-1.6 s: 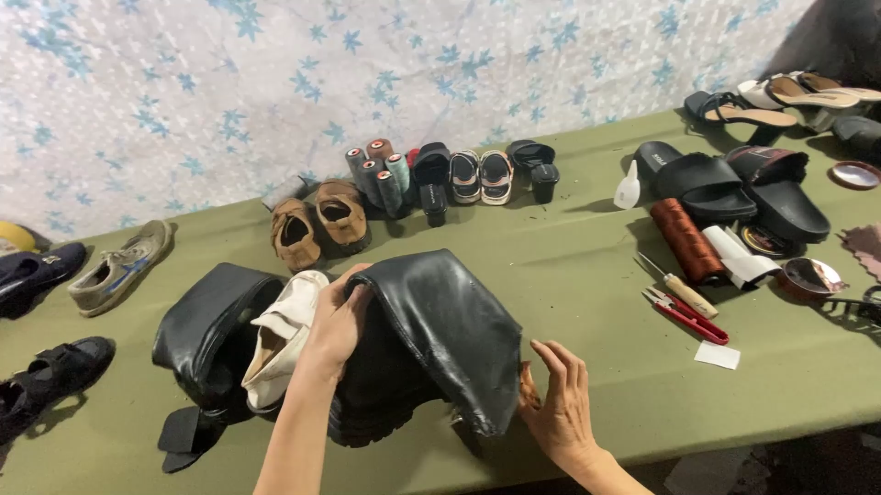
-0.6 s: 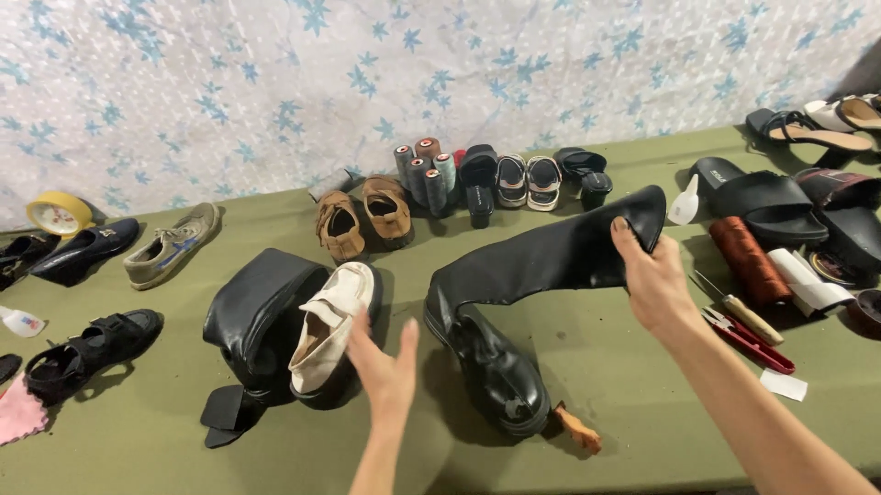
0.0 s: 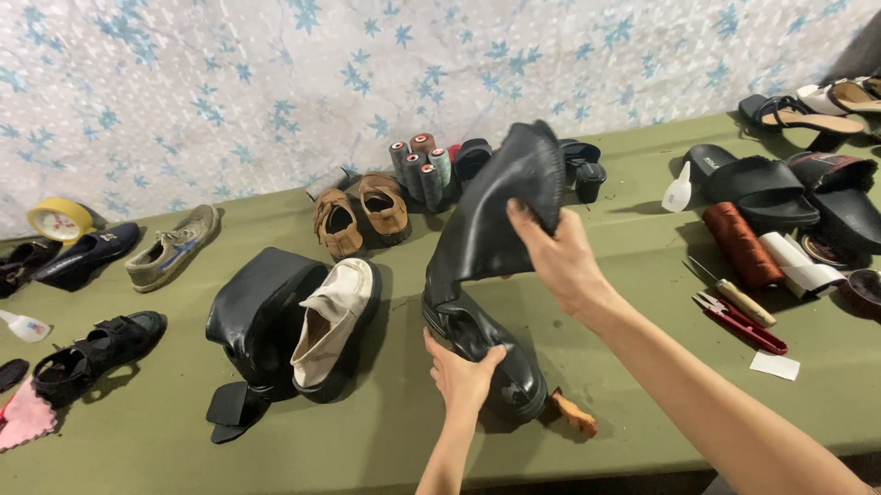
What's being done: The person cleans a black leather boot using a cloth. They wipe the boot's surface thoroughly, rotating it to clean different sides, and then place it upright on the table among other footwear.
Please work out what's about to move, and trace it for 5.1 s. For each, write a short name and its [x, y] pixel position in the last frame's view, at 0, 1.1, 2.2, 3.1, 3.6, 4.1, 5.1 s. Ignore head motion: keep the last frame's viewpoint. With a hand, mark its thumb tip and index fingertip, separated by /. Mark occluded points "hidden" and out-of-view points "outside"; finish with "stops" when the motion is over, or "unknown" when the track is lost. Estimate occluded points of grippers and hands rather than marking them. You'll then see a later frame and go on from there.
tall black leather boot: [482, 268] [545, 295] stops
left hand: [501, 350]/[423, 332] [473, 328]/[437, 292] [443, 321]/[443, 304] stops
right hand: [510, 204]/[500, 222] [594, 370]/[588, 334] [476, 256]/[477, 249] [478, 274]/[469, 272] [476, 333]/[461, 328] [479, 379]/[463, 378] [495, 305]/[482, 305]

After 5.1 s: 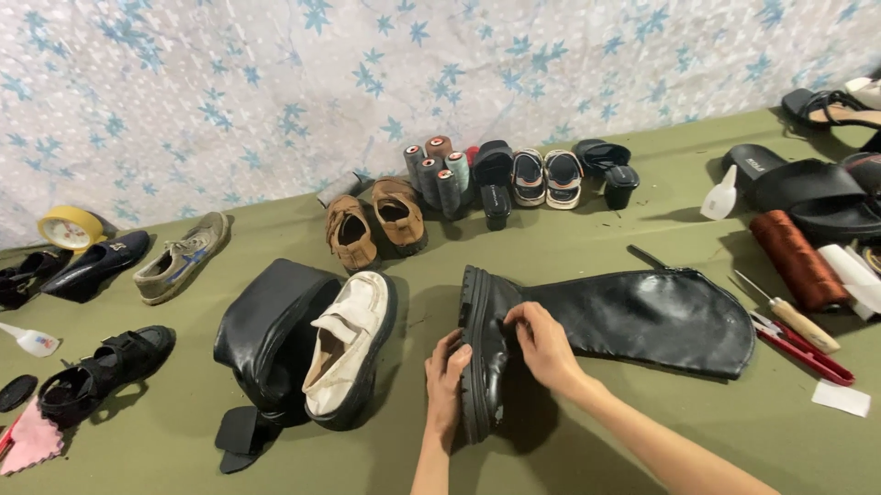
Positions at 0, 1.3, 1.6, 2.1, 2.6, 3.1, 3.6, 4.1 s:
right hand: [524, 326]/[510, 326] [629, 292]/[614, 280] [691, 288]/[686, 282] [535, 318]/[518, 302] [627, 300]/[626, 299] [704, 297]/[697, 291] [537, 322]/[531, 319] [604, 305]/[604, 305]

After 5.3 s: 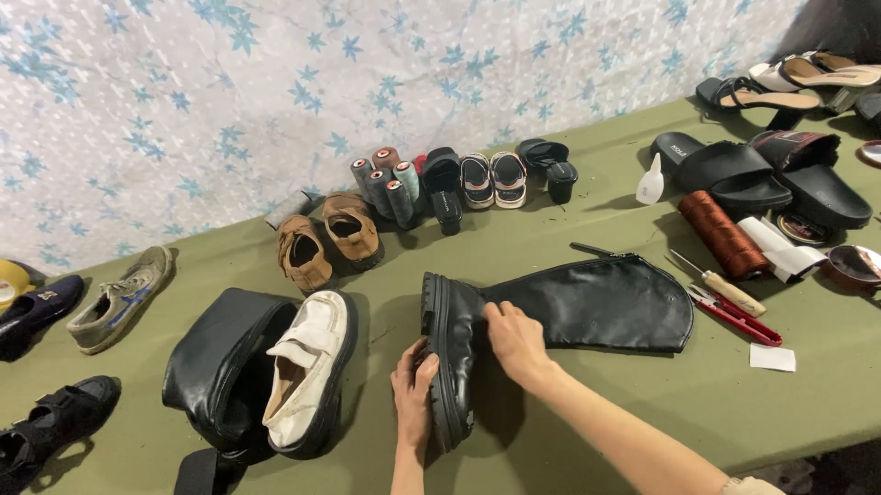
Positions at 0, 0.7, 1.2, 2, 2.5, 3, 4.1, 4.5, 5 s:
tall black leather boot: [551, 309] [530, 313] [530, 314] [550, 303] [530, 314] [528, 314] stops
small orange-brown cloth: hidden hidden hidden hidden [619, 330] [675, 329] [681, 351] hidden hidden
right hand: [497, 323]/[493, 319] [667, 304]/[659, 302] [591, 305]/[585, 295] [520, 324]/[519, 322] [629, 322]/[625, 319] [690, 321]/[683, 318] [689, 343]/[685, 343] [591, 317]/[575, 309] [593, 315]/[580, 308]

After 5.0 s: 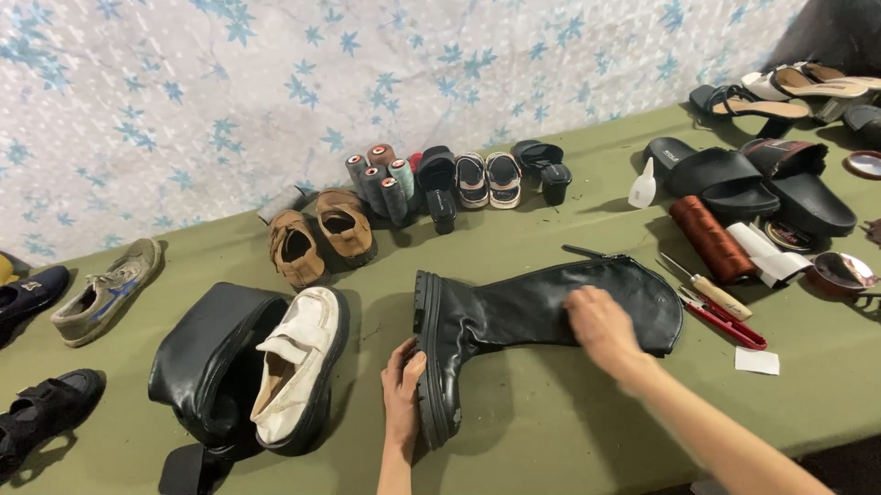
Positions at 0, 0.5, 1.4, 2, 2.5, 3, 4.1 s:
tall black leather boot: [512, 313] [520, 314] [533, 309] [498, 319] [514, 314] stops
right hand: [582, 314]/[569, 307] [618, 306]/[603, 297] [477, 294]/[472, 294] [513, 290]/[505, 283] [612, 277]/[605, 269] [547, 297]/[533, 283] [583, 316]/[578, 309]

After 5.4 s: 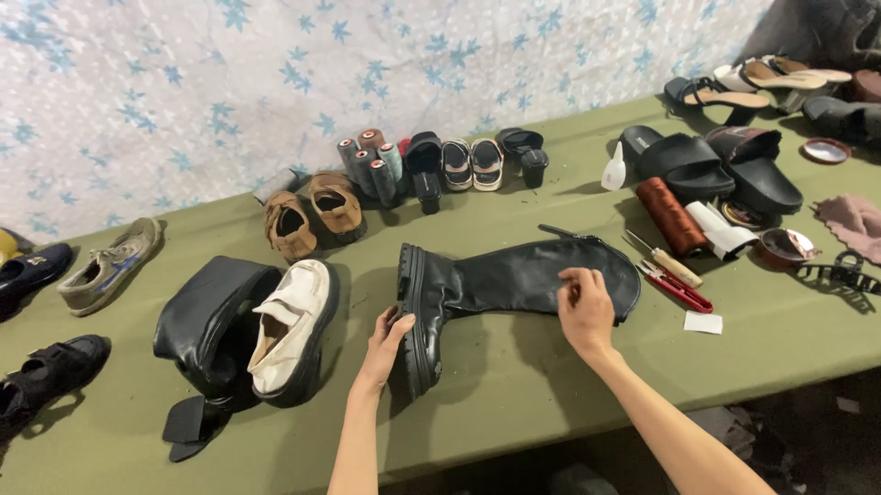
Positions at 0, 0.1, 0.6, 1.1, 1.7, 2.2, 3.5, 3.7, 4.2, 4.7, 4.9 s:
tall black leather boot: [493, 282] [492, 283] [493, 284] [494, 282] [494, 284] [500, 283] [485, 281] [474, 280] [464, 290] [459, 298] [453, 299]
small orange-brown cloth: [573, 293] [590, 302] [617, 310] [621, 308] [619, 305] [618, 302] [622, 308] [622, 307] [626, 309] [628, 300] [633, 278]
left hand: [416, 317]/[394, 310] [416, 316]/[395, 308] [416, 319]/[395, 310] [416, 319]/[393, 303] [407, 263]/[381, 276] [421, 276]/[383, 282] [406, 285]/[396, 234] [394, 280]/[382, 234] [370, 280]/[368, 282] [358, 294]/[361, 290] [349, 299]/[351, 290]
right hand: [568, 290]/[564, 280] [584, 298]/[580, 288] [612, 304]/[604, 301] [612, 304]/[601, 299] [608, 300]/[598, 297] [607, 299]/[596, 297] [611, 303]/[600, 299] [611, 304]/[599, 300] [618, 304]/[607, 298] [620, 295]/[609, 289] [628, 274]/[616, 271]

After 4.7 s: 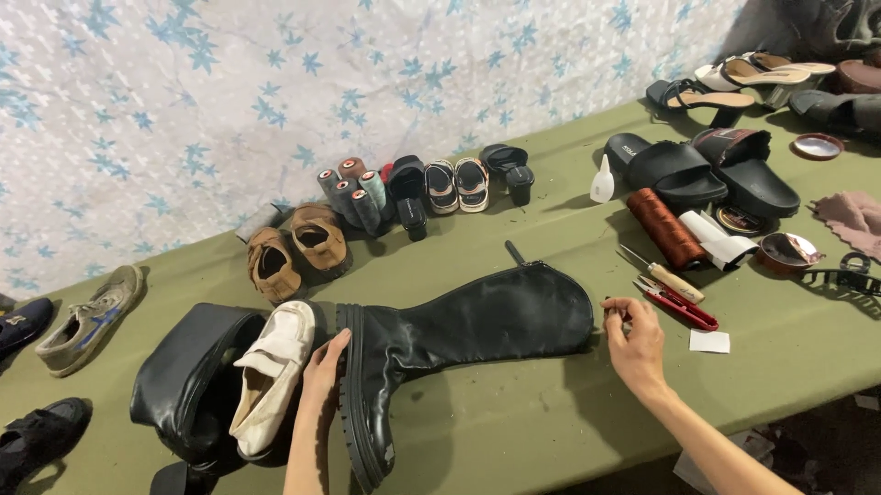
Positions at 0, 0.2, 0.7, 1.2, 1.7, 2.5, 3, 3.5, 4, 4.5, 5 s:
tall black leather boot: [447, 330] [443, 329] [442, 331] [446, 330] [443, 287] [371, 375] [404, 404] [411, 429] [358, 405] [295, 411] [355, 353]
small orange-brown cloth: [624, 325] [627, 301] [602, 298] stops
left hand: [340, 337]/[344, 330] [332, 342]/[335, 329] [330, 346]/[333, 331] [329, 343]/[333, 329] [320, 327]/[291, 302] [444, 388]/[399, 335] outside/[486, 486] [449, 387]/[413, 323] [356, 324]/[349, 308] [271, 311]/[267, 289] [269, 326]/[279, 327]
right hand: [616, 315]/[604, 309] [622, 292]/[610, 289] [552, 295]/[575, 286] [555, 287]/[565, 280] [569, 226]/[562, 220] [392, 386]/[377, 354] [444, 390]/[439, 344] [465, 359]/[451, 351] [461, 362]/[450, 357] [463, 368]/[453, 368] [503, 340]/[485, 334]

